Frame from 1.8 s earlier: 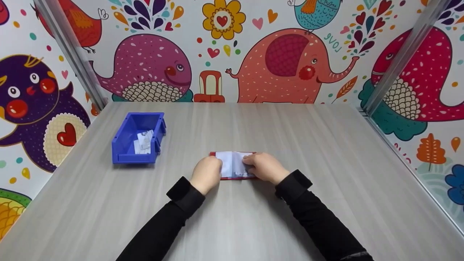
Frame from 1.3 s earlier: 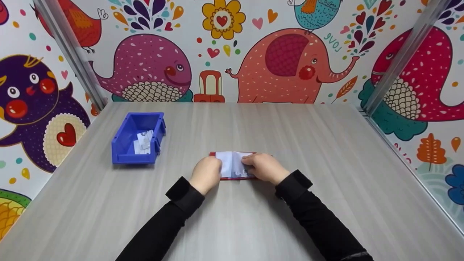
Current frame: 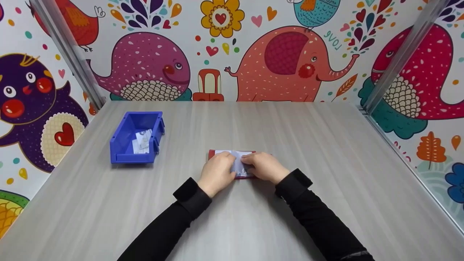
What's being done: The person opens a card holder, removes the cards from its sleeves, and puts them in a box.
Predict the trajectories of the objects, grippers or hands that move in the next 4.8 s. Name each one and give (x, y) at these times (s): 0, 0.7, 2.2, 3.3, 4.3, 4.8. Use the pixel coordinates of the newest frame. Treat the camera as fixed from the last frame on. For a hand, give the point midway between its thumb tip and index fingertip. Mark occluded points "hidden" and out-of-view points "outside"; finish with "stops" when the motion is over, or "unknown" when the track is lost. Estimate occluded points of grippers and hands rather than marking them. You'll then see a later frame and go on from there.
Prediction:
left hand: (233, 173) (238, 170) (231, 169) (221, 168) (215, 167) (215, 169)

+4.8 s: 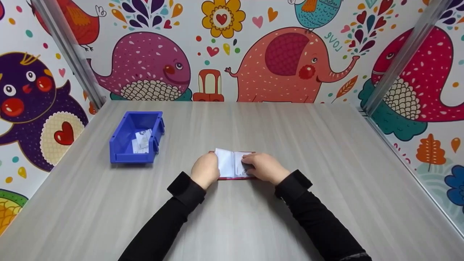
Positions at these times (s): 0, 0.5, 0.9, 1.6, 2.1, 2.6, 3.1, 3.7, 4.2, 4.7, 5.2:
left hand: (215, 170) (215, 169) (214, 167) (214, 170) (214, 170) (214, 170) (214, 171) (216, 169) (225, 162) (232, 164) (232, 166)

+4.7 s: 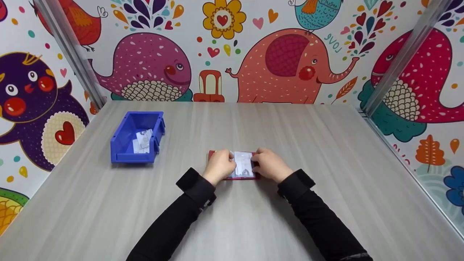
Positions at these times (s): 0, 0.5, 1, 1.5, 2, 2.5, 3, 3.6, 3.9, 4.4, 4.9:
white printed card: (244, 164) (244, 164) (243, 163) (244, 163) (244, 164) (243, 163) (243, 163) (240, 163) (238, 163) (235, 163) (229, 162)
left hand: (232, 164) (232, 166) (233, 165) (232, 165) (233, 167) (233, 166) (232, 166) (227, 165) (227, 166) (225, 166) (219, 164)

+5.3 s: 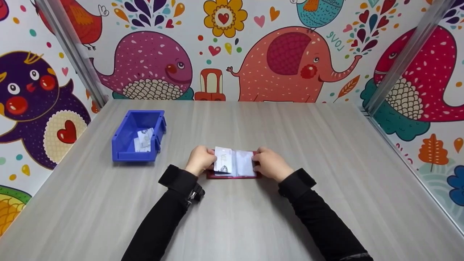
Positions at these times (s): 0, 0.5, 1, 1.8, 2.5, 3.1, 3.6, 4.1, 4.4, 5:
white printed card: (223, 160) (211, 155) (190, 141) (156, 130) (136, 128) (140, 130) (144, 139) stops
left hand: (214, 161) (202, 156) (181, 142) (145, 130) (124, 130) (127, 131) (130, 131) (132, 131) (135, 130) (147, 128)

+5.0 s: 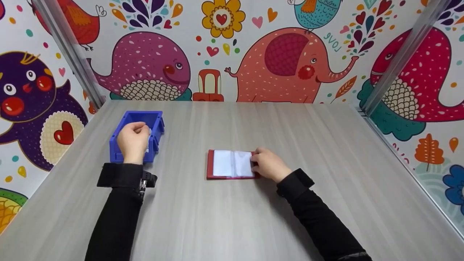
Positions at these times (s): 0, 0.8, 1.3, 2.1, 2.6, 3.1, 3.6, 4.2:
left hand: (145, 128) (186, 137) (205, 148) (219, 162) stops

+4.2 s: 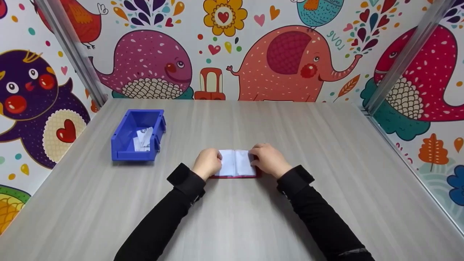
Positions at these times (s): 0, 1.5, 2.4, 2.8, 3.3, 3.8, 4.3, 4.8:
left hand: (218, 164) (218, 164) (219, 164) (218, 164) (219, 164) (231, 168) (238, 171) (239, 170)

